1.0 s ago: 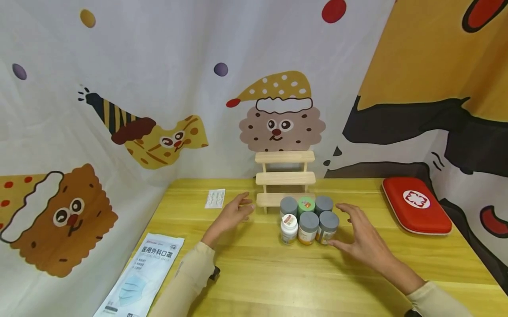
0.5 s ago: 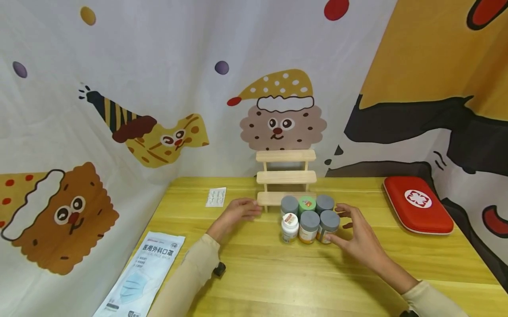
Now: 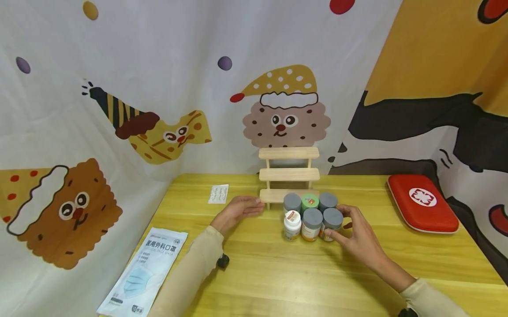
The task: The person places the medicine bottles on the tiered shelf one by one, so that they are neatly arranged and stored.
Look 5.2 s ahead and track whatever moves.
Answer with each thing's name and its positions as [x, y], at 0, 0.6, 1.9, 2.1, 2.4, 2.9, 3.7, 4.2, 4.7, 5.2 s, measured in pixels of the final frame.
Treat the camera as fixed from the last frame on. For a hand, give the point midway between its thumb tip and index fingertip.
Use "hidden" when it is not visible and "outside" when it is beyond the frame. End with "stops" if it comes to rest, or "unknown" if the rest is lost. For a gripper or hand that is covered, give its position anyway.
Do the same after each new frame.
gray-capped medicine bottle: [331, 225] [332, 224] [324, 188] [314, 177] [305, 167] [287, 148] [274, 141] stops
right hand: [335, 220] [336, 218] [330, 180] [319, 170] [310, 159] [291, 140] [277, 132] [274, 131] [274, 134] [286, 138]

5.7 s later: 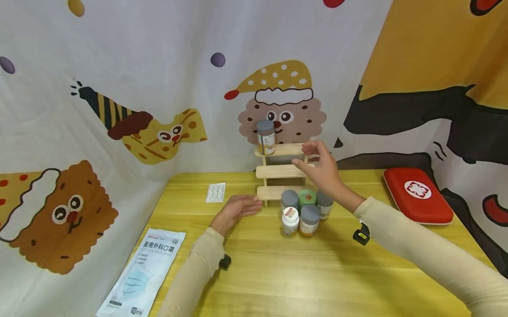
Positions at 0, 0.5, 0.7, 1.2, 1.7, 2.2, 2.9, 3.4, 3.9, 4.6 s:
gray-capped medicine bottle: [309, 221] [309, 221] [309, 221] [309, 221] [309, 220] [309, 220] [310, 221] [314, 218] [312, 209] [308, 181]
right hand: [300, 154] [312, 173] [315, 180] [316, 201] [315, 212] [315, 214] [313, 215] [317, 211] [315, 201] [311, 171]

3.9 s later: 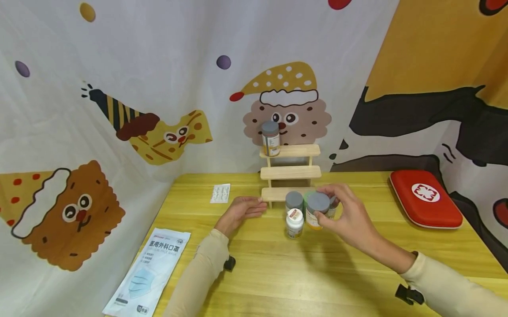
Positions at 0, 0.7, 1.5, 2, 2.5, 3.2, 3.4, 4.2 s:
gray-capped medicine bottle: [317, 210] [313, 182] [300, 149] [293, 141] stops
right hand: [319, 203] [316, 172] [302, 140] [296, 131] [293, 127] [296, 126] [296, 126] [300, 146]

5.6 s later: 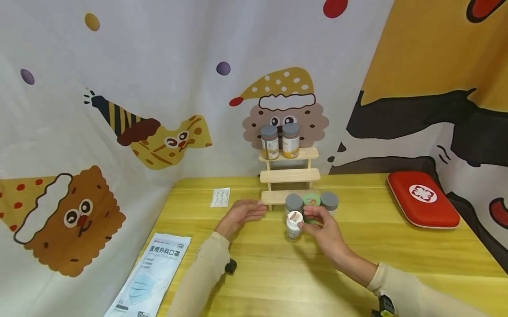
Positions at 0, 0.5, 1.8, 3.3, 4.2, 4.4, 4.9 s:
white medicine bottle: [294, 225] [294, 226] [297, 226] [317, 175] [317, 144] [315, 141] [313, 140]
right hand: [303, 216] [299, 219] [299, 220] [321, 163] [322, 135] [321, 132] [318, 129]

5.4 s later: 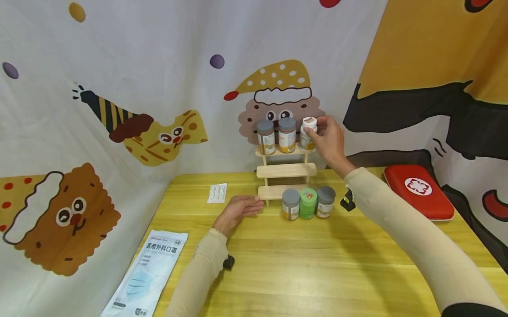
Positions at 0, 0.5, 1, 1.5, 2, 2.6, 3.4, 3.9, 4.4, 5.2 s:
gray-capped medicine bottle: [325, 203] [325, 203] [325, 203] [325, 203] [325, 202] [325, 202] [327, 202] [331, 190] [323, 173] [289, 163]
right hand: [314, 123] [322, 132] [330, 153] [333, 174] [329, 191] [327, 195] [329, 193] [334, 179] [325, 164] [289, 155]

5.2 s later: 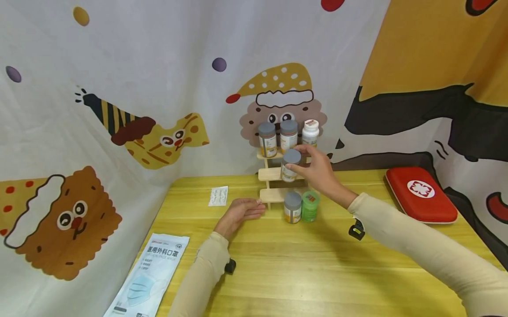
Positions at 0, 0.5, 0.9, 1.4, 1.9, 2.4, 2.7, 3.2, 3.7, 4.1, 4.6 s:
gray-capped medicine bottle: [291, 166] [275, 161] [272, 163] stops
right hand: [291, 157] [277, 153] [273, 154] [272, 153] [272, 154] [283, 161] [291, 166] [305, 179] [309, 197] stops

